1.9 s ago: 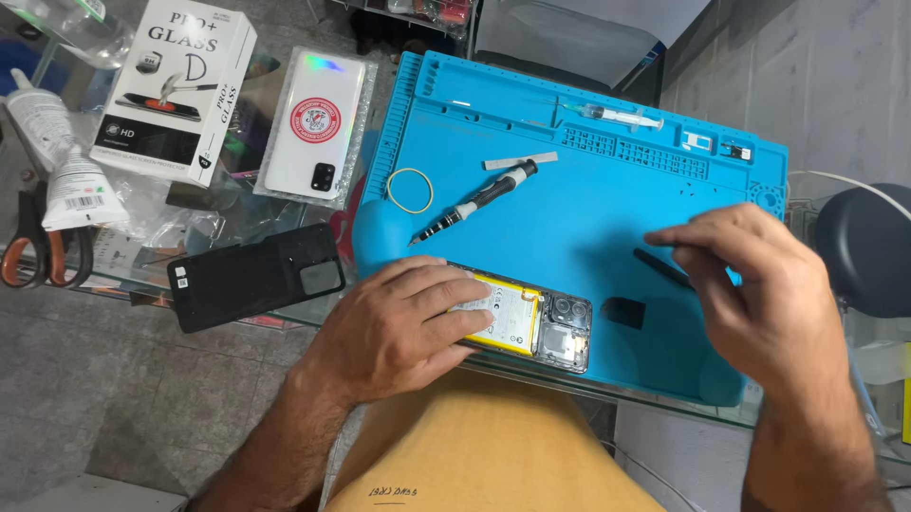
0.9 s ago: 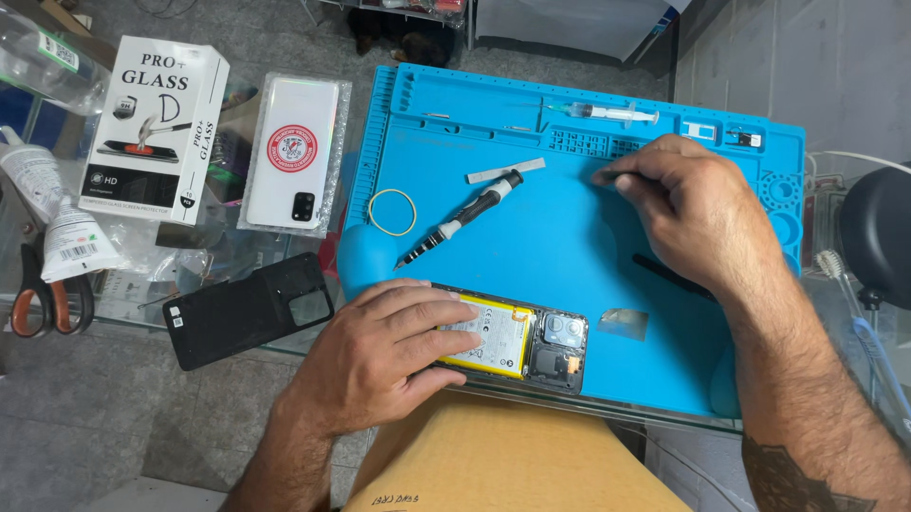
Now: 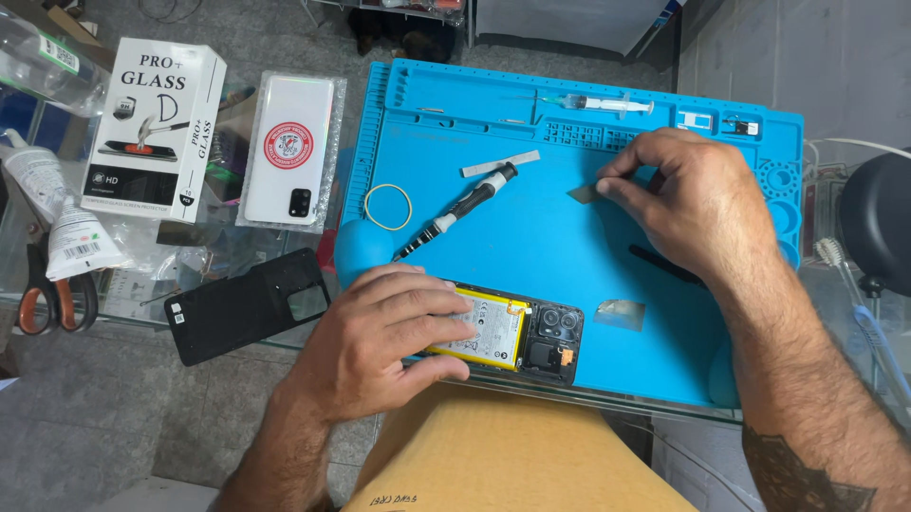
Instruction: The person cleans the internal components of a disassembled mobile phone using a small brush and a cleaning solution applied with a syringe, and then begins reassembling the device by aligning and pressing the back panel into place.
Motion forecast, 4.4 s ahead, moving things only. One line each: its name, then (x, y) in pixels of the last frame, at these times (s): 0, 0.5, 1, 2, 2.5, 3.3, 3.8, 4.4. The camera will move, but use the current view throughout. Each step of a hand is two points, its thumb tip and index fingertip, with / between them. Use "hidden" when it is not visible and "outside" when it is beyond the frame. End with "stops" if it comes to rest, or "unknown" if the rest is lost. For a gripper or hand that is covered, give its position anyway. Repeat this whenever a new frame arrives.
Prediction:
syringe with green needle hub: (602, 104) (602, 104) (601, 104) (651, 112) (685, 128) (659, 150) stops
left hand: (476, 378)/(473, 337) (558, 105)/(576, 102) (568, 92)/(579, 88) (612, 139)/(607, 115) (643, 162)/(641, 134) (615, 177)/(624, 158) stops
right hand: (606, 196)/(614, 185) (664, 131)/(672, 131) (661, 127)/(665, 131) (670, 112)/(682, 86) (665, 151)/(738, 106) (633, 178)/(695, 130) (630, 172)/(685, 130) (635, 164)/(676, 136)

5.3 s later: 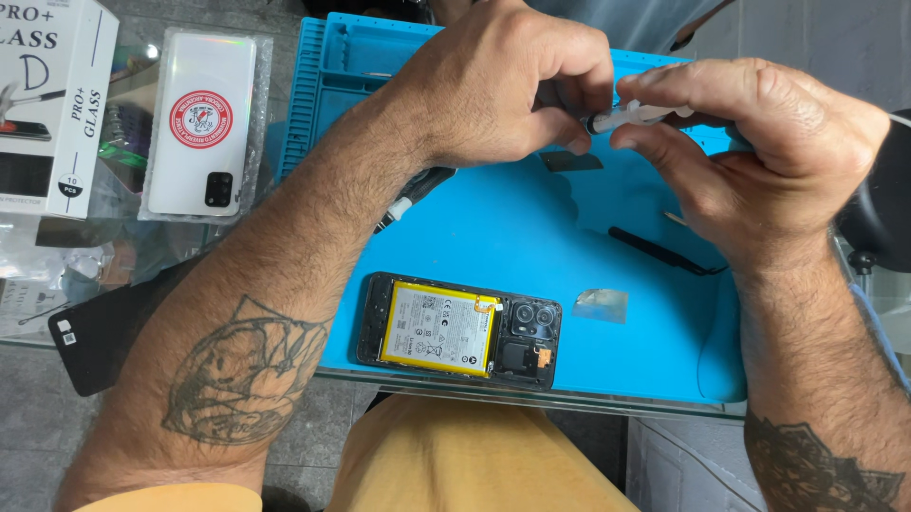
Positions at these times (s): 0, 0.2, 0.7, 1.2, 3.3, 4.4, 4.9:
syringe with green needle hub: (633, 117) (638, 118) (641, 119) (699, 56) (577, 72) (586, 67) (586, 67)
left hand: (592, 149)/(594, 122) (597, 155)/(604, 124) (599, 154)/(607, 124) (588, 33)/(587, 7) unknown
right hand: (610, 128)/(650, 93) (622, 120)/(646, 94) (617, 125)/(649, 99) (690, 75)/(761, 50) (622, 89)/(631, 91) (711, 144)/(734, 128) (640, 193)/(639, 187)

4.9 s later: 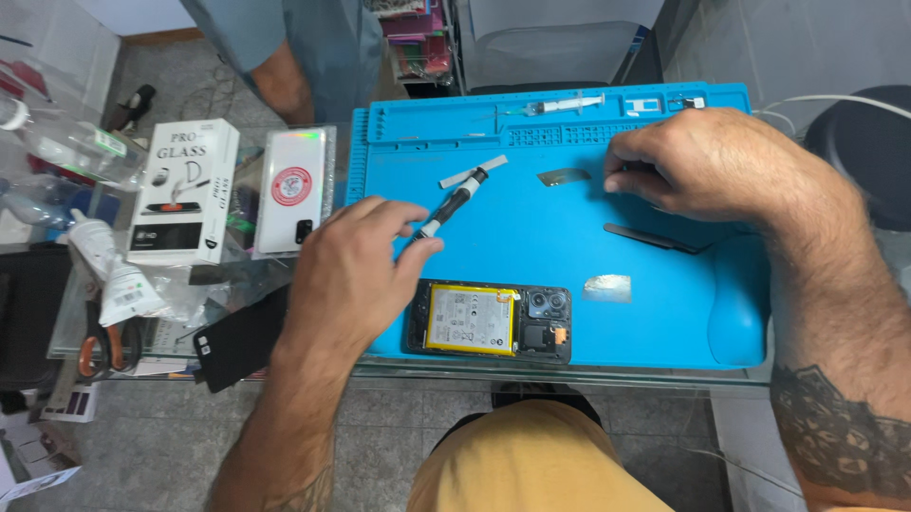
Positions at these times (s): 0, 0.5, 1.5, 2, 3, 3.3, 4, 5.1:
black and grey precision screwdriver: (448, 209) (442, 147) (411, 164) (392, 174) stops
blue and clear toothbrush: hidden hidden (841, 264) (765, 226) (644, 168) (645, 169) (651, 171) (634, 171)
long dark shielding film piece: (564, 176) (564, 176) (564, 176) (564, 176) (548, 180) (548, 180) (549, 179) (538, 175)
left hand: (440, 254)/(427, 230) (443, 177)/(432, 159) (504, 204)/(519, 192) (515, 187)/(530, 172) (513, 193)/(522, 207) (507, 200)/(529, 204) (492, 191)/(533, 195) (519, 173)/(515, 195)
right hand: (624, 194)/(626, 191) (658, 168)/(669, 162) (844, 305)/(870, 283) (786, 248)/(775, 224) (666, 190)/(599, 170) (660, 191)/(599, 172) (667, 186)/(606, 174) (641, 191)/(583, 176)

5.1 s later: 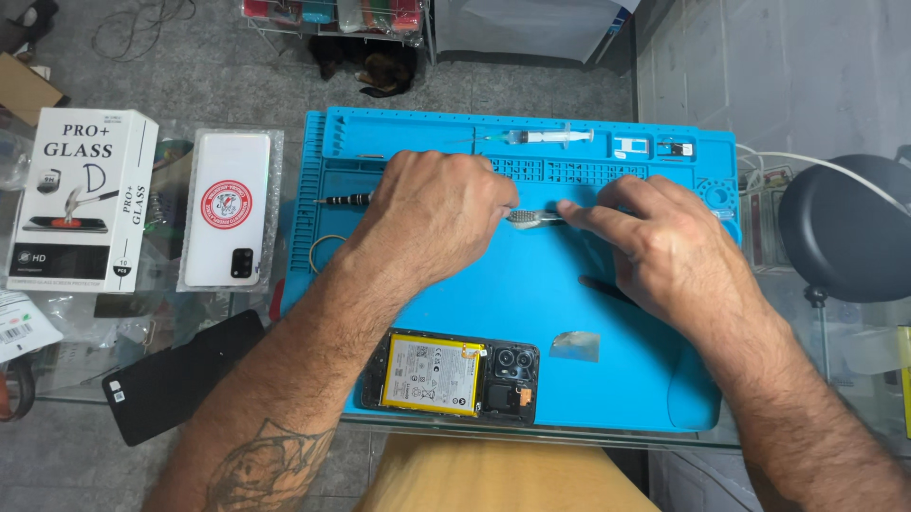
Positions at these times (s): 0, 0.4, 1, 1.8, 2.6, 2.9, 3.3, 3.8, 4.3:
blue and clear toothbrush: (621, 216) (628, 220) (628, 216) (634, 216) (616, 220) (612, 217) (634, 220) (647, 225) (825, 344)
long dark shielding film piece: (522, 220) (530, 229) (530, 229) (530, 229) (518, 232) (519, 227) (533, 232) (538, 223) (543, 222)
left hand: (498, 206)/(493, 229) (500, 203)/(507, 205) (504, 199)/(514, 193) (509, 199)/(517, 200) (510, 204)/(517, 203) (510, 203)/(519, 203) (512, 207)/(521, 203) (511, 221)/(520, 215) (510, 215)/(523, 210)
right hand: (625, 236)/(567, 216) (641, 240)/(577, 218) (637, 233)/(576, 215) (651, 237)/(584, 213) (630, 233)/(569, 217) (626, 234)/(563, 215) (641, 244)/(581, 220) (670, 249)/(608, 221) (817, 361)/(839, 329)

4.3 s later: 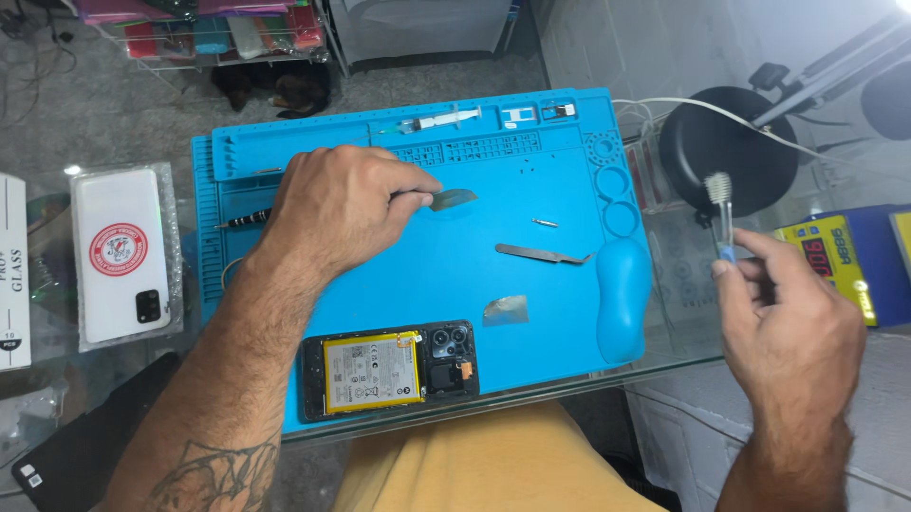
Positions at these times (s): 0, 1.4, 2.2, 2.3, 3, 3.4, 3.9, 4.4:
blue and clear toothbrush: (727, 260) (681, 264) stops
long dark shielding film piece: (453, 199) (438, 202) (499, 220) (531, 282) (556, 335) (533, 320) (520, 356) (528, 334)
left hand: (424, 200)/(438, 193) (419, 204)/(425, 199) (444, 170)/(435, 169) (444, 173)/(434, 172) (382, 449)/(375, 427) (418, 471)/(413, 469) (390, 448)/(369, 419) (381, 432)/(362, 367)
right hand: (724, 277)/(736, 244) (472, 209)/(474, 194) (506, 227)/(506, 223) (537, 286)/(540, 286) (555, 345)/(565, 333) (587, 321)/(546, 323) (531, 352)/(530, 345) (549, 332)/(540, 333)

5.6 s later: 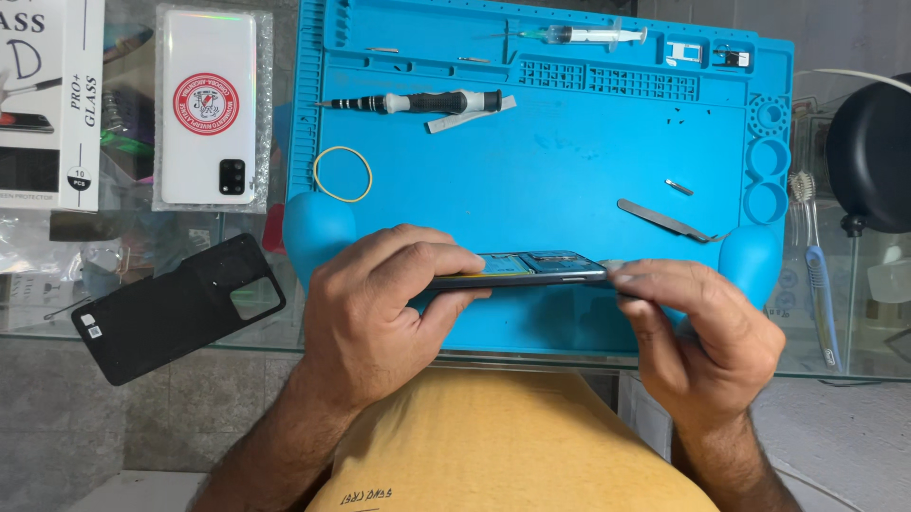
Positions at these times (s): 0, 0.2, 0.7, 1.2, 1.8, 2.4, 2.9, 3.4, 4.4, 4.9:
opened phone with yellow-edged battery: (498, 272) (503, 274) (492, 298) (485, 300) (508, 315) (517, 320) (524, 323) (525, 326) (523, 338) (521, 337)
left hand: (485, 289)/(480, 273) (485, 293)/(479, 273) (469, 332)/(475, 314) (467, 339)/(472, 314) (521, 348)/(539, 327) (589, 349)/(610, 320) (597, 359)/(623, 339) (604, 365)/(630, 347) (614, 384)/(619, 381) (604, 378)/(604, 384)
right hand: (631, 302)/(631, 292) (627, 282)/(631, 285) (640, 319)/(646, 314) (632, 312)/(640, 301) (615, 333)/(622, 331) (613, 330)/(626, 331) (616, 330)/(628, 332) (619, 333)/(627, 334) stops

